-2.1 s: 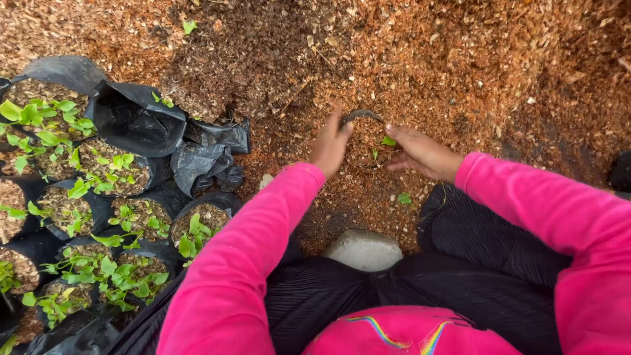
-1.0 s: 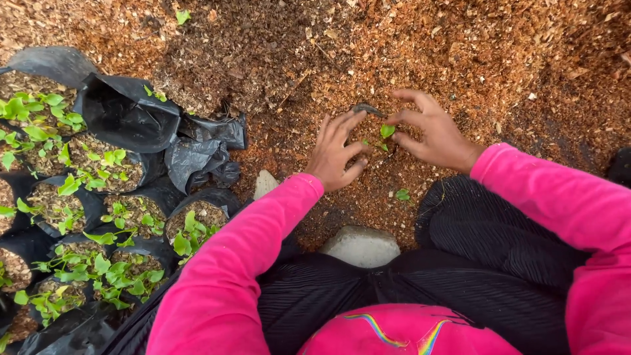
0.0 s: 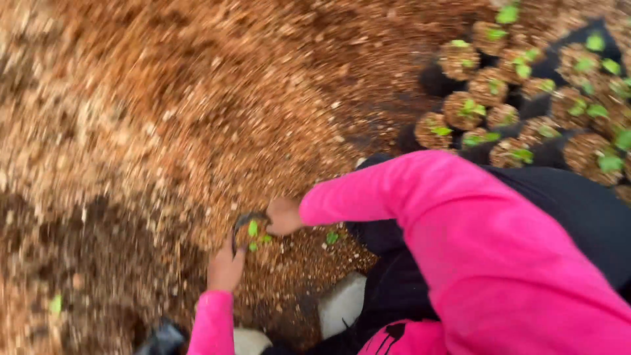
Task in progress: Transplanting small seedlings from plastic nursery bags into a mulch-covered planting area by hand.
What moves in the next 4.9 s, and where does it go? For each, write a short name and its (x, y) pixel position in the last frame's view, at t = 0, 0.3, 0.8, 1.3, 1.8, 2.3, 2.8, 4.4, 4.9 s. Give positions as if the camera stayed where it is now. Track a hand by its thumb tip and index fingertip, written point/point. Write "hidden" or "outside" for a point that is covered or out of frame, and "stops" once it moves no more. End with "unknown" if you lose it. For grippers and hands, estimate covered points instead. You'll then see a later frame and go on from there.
filled black nursery bag with seedling: (255, 240) (276, 205) (524, 58) (532, 84) (529, 90) (526, 91) hidden hidden hidden
left hand: (239, 249)/(228, 231) (254, 208)/(260, 215) (279, 165)/(263, 151) (253, 179)/(245, 166) (253, 186)/(243, 172) (248, 184)/(239, 165) (87, 286)/(51, 268) outside outside
right hand: (272, 226)/(269, 228) (293, 188)/(299, 194) (558, 51)/(574, 60) (557, 78)/(554, 91) (553, 93)/(551, 101) (541, 101)/(571, 105) (358, 75)/(354, 60) (200, 110)/(175, 99) (166, 118)/(130, 75)

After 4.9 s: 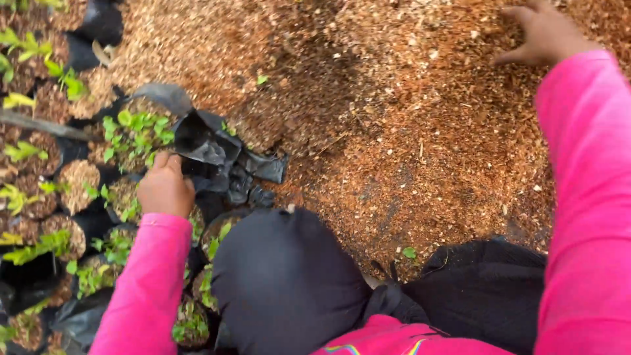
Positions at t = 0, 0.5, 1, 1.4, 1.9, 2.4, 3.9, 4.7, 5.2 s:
small black plastic nursery bag: (197, 168) (384, 149) (400, 170) (396, 176) (390, 161) (403, 174) (386, 179) (395, 180) (391, 184)
left hand: (184, 180)/(180, 169) (361, 163)/(370, 142) (385, 174)/(389, 161) (375, 182)/(378, 167) (370, 175)/(371, 148) (390, 187)/(396, 152) (381, 180)/(382, 159) (370, 185)/(369, 180) (375, 171)/(376, 172)
right hand: (487, 66)/(502, 10) (444, 131)/(452, 103) (426, 146)/(421, 132) (392, 181)/(397, 147) (394, 198)/(387, 192) (439, 155)/(442, 111) (402, 185)/(404, 180) (407, 188)/(411, 189) (409, 197)/(399, 194)

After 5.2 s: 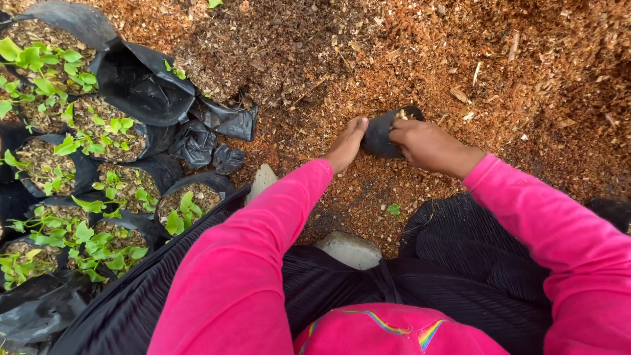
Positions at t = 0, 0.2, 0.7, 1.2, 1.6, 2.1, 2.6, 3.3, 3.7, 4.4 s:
small black plastic nursery bag: (386, 133) (385, 137) (389, 138) (375, 141) (375, 142) (373, 133) (376, 134) (380, 140) stops
left hand: (371, 117)/(368, 120) (385, 117)/(371, 116) (378, 129)/(388, 117) (373, 133)/(370, 120) (370, 132)/(367, 122) (361, 137)/(359, 130) (362, 131)/(358, 140) (364, 123)/(366, 96) (362, 124)/(365, 111) (363, 144)/(360, 140)
right hand: (407, 147)/(394, 144) (398, 153)/(385, 149) (387, 156)/(379, 155) (380, 154)/(379, 154) (381, 157)/(386, 152) (389, 145)/(375, 135) (386, 148)/(384, 152) (422, 105)/(417, 86) (389, 143)/(378, 128) (387, 154)/(384, 153)

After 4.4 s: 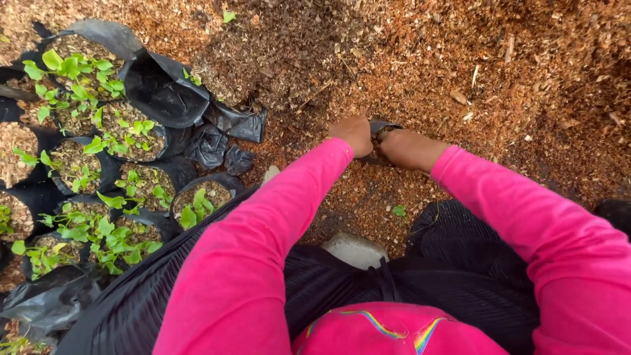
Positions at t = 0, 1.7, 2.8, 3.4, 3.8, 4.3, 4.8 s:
small black plastic nursery bag: (379, 142) hidden (400, 140) stops
green seedling with soil clump: (202, 78) (202, 78) (228, 54) (221, 56) (231, 45) (259, 71) (275, 61)
left hand: (365, 145)/(362, 141) (82, 266)/(88, 267) (201, 84)/(199, 80) (200, 73)/(198, 58) (234, 84)/(221, 73) (233, 86)/(238, 81) (242, 91)/(235, 83)
right hand: (387, 152)/(385, 152) (397, 29)/outside (234, 73)/(224, 45) (231, 71)/(214, 50) (226, 63)/(219, 46) (245, 83)/(252, 59) (262, 70)/(267, 50)

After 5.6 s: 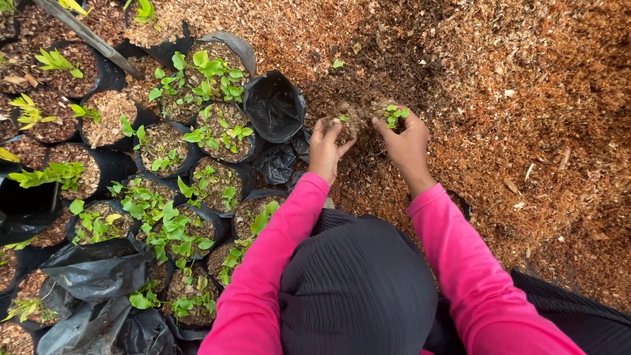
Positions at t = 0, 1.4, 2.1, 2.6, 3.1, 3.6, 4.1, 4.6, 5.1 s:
green seedling with soil clump: (389, 115) (363, 118) (362, 121) (368, 117) (375, 118) (392, 123) (424, 114) (563, 173) (628, 193)
left hand: (339, 128)/(338, 119) (346, 123)/(341, 104) (344, 123)/(338, 102) (354, 126)/(342, 109) (348, 126)/(347, 97) (363, 130)/(370, 100) (366, 114)/(363, 104) (420, 164)/(430, 136) (445, 165)/(463, 164)
right hand: (374, 125)/(382, 115) (359, 134)/(367, 118) (360, 134)/(370, 104) (368, 122)/(374, 110) (369, 134)/(382, 107) (381, 140)/(381, 98) (399, 132)/(399, 100) (534, 183)/(520, 163) (599, 206)/(591, 182)

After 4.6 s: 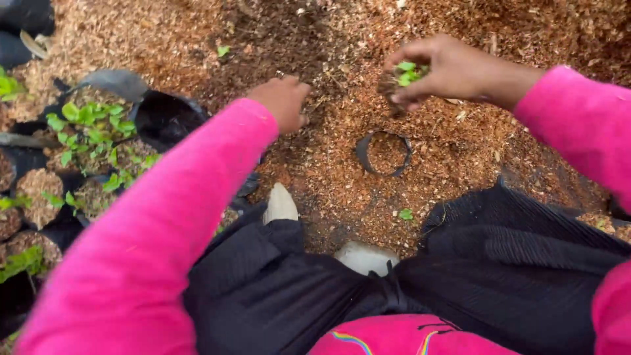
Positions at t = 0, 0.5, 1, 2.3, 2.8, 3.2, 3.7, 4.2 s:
green seedling with soil clump: (402, 83) (513, 65) (491, 90) (399, 146) (389, 152) (395, 150) stops
left hand: (305, 124)/(310, 89) (369, 105)/(388, 95) (410, 145)/(415, 139) (378, 150)/(388, 137) (376, 156)/(379, 124) (377, 158)/(377, 134) (395, 158)/(407, 140) (392, 158)/(394, 153)
right hand: (403, 100)/(386, 84) (499, 90)/(488, 67) (477, 113)/(464, 86) (407, 155)/(393, 142) (395, 158)/(386, 150) (407, 155)/(389, 139) (432, 123)/(406, 112) (411, 142)/(387, 129)

